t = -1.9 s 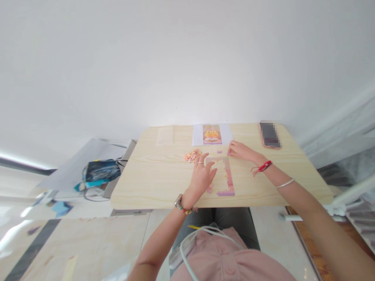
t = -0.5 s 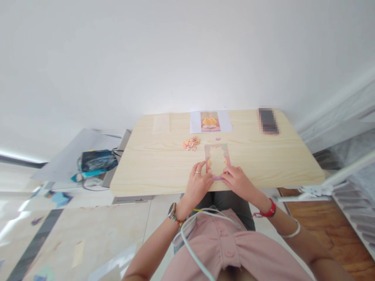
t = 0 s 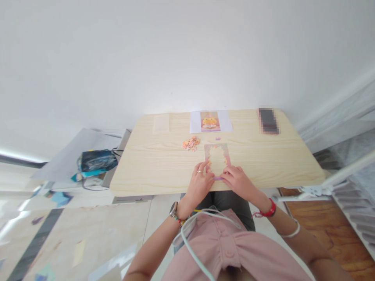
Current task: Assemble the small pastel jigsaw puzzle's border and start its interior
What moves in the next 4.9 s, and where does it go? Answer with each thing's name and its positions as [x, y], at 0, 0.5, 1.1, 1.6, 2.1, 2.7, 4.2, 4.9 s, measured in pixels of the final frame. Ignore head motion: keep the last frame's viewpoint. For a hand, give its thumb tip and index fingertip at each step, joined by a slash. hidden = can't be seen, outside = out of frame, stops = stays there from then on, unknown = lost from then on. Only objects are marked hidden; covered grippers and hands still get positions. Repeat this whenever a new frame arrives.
purple puzzle edge piece: [218, 138] [218, 138] [218, 138] [216, 140] [211, 179] stops
left hand: [211, 179]/[215, 178] [214, 179]/[215, 177] [203, 173]/[205, 169] [200, 174]/[203, 169] [205, 181]/[209, 177] [205, 179]/[208, 177] [209, 178]/[212, 177] [210, 177]/[212, 178]
right hand: [222, 180]/[221, 180] [220, 184]/[216, 182] [226, 150]/[221, 151] [219, 142]/[219, 141] [211, 180]/[211, 177] [210, 180]/[210, 177] [215, 179]/[215, 180] [216, 180]/[213, 179]

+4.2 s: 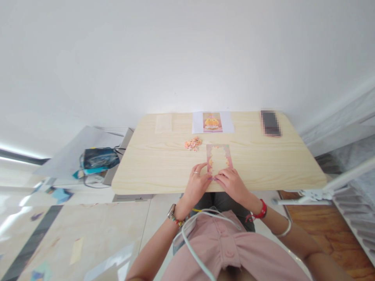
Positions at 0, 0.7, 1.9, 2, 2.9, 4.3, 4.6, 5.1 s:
purple puzzle edge piece: [213, 179] [213, 179] [208, 184] stops
pile of loose puzzle pieces: [193, 144] [193, 144] [193, 144] [193, 144] [193, 144] [210, 138] [212, 141] [213, 141]
left hand: [210, 179]/[213, 178] [211, 178]/[213, 178] [209, 176]/[209, 162] [210, 172]/[209, 156] [188, 155]/[183, 141] [210, 144]/[210, 138] [208, 144]/[211, 139] [206, 145]/[209, 144]
right hand: [216, 180]/[216, 181] [217, 181]/[214, 180] [229, 172]/[226, 157] [229, 171]/[227, 152] [214, 149]/[209, 139] [212, 144]/[207, 141] [218, 145]/[214, 143] [222, 145]/[216, 143]

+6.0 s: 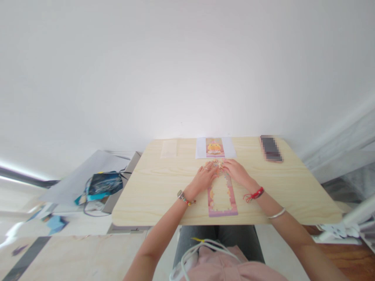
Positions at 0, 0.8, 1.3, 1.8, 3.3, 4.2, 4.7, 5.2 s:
left hand: [216, 176]/[219, 167] [212, 177]/[214, 169] [213, 181]/[213, 171] [219, 185]/[221, 178] [219, 171]/[217, 163] [204, 171]/[207, 167] [207, 166]/[210, 163] [210, 166]/[211, 165]
right hand: [224, 168]/[221, 167] [220, 166]/[218, 168] [224, 162]/[222, 163] [224, 171]/[224, 170] [224, 163]/[224, 164] [231, 168]/[228, 169] [214, 164]/[212, 163] [217, 164]/[214, 165]

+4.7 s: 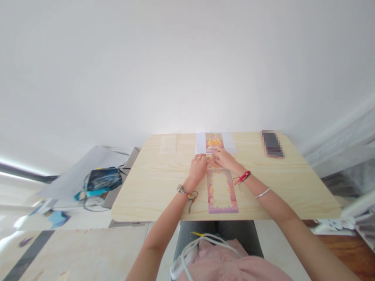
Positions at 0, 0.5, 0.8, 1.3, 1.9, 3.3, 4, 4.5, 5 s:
left hand: [207, 162]/[210, 159] [210, 162]/[211, 161] [203, 164]/[204, 159] [207, 167]/[210, 164] [206, 171]/[208, 164] [202, 172]/[204, 165] [205, 174]/[209, 167] [203, 174]/[207, 168] [205, 166]/[209, 160]
right hand: [214, 160]/[212, 159] [218, 160]/[214, 161] [231, 160]/[229, 163] [235, 157]/[232, 158] [221, 157]/[220, 159] [238, 157]/[239, 159] [242, 164]/[244, 164] [227, 159]/[225, 157] [226, 158]/[224, 159]

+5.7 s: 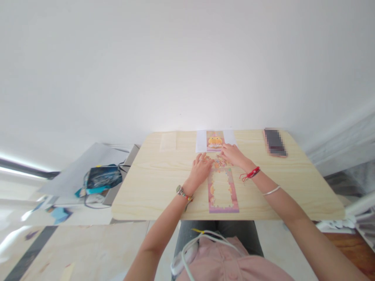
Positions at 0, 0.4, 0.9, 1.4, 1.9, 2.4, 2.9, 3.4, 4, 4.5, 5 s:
pale blue-pink puzzle piece: hidden hidden hidden [215, 157] [217, 160] [221, 166] [224, 170] stops
left hand: [210, 166]/[214, 161] [211, 166]/[215, 162] [210, 164]/[212, 160] [212, 158]/[213, 161] [212, 159]/[215, 162] [218, 172]/[219, 168] [220, 175]/[223, 172] [222, 173]/[224, 173] [222, 172]/[223, 175] [223, 173]/[223, 175] [225, 174]/[225, 173]
right hand: [221, 155]/[223, 155] [218, 162]/[218, 162] [217, 161]/[218, 160] [217, 160]/[216, 158] [217, 162]/[218, 160] [224, 171]/[221, 168] [227, 175]/[225, 174] stops

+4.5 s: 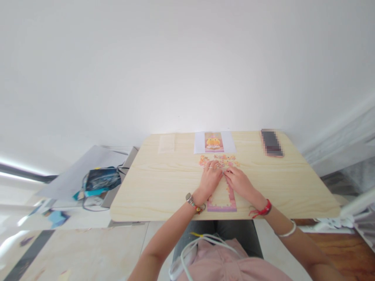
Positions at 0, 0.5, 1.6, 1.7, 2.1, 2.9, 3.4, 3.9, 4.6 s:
left hand: [221, 174]/[221, 175] [223, 175]/[223, 173] [219, 177]/[219, 180] [218, 178]/[220, 176] [200, 167]/[202, 163] [196, 167]/[198, 164] [196, 165]/[197, 162] [203, 165]/[206, 162] [205, 168]/[212, 167]
right hand: [226, 176]/[224, 178] [227, 175]/[225, 176] [227, 177]/[225, 178] [227, 177]/[224, 178] [227, 162]/[225, 164] [208, 160]/[207, 161] [222, 152]/[218, 153] [228, 162]/[224, 160] [228, 164]/[227, 165]

